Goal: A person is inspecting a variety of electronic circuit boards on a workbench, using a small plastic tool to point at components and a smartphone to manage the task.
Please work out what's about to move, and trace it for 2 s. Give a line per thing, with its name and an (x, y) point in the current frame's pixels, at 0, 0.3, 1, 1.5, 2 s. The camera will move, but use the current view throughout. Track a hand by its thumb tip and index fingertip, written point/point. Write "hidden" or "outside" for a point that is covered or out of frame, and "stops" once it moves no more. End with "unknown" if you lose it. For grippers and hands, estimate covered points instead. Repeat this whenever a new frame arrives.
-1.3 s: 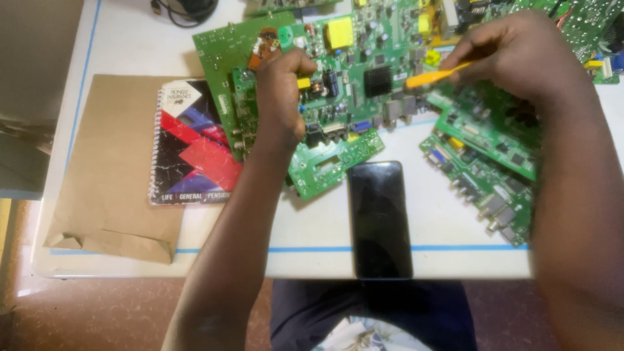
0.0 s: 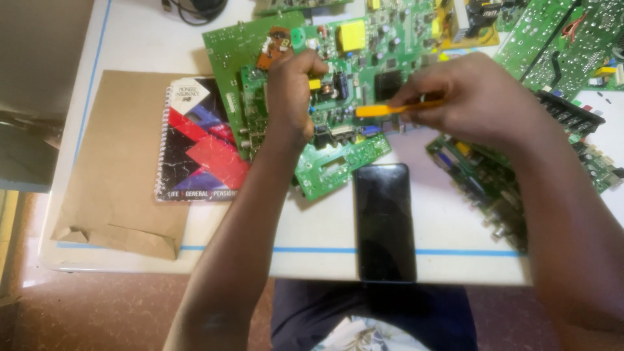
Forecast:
orange plastic brush: (398, 108) (403, 84) (404, 62) (417, 53) (410, 59)
right hand: (408, 111)/(396, 100) (415, 94)/(407, 82) (413, 55)/(406, 57) (432, 48)/(421, 52) (425, 48)/(418, 58)

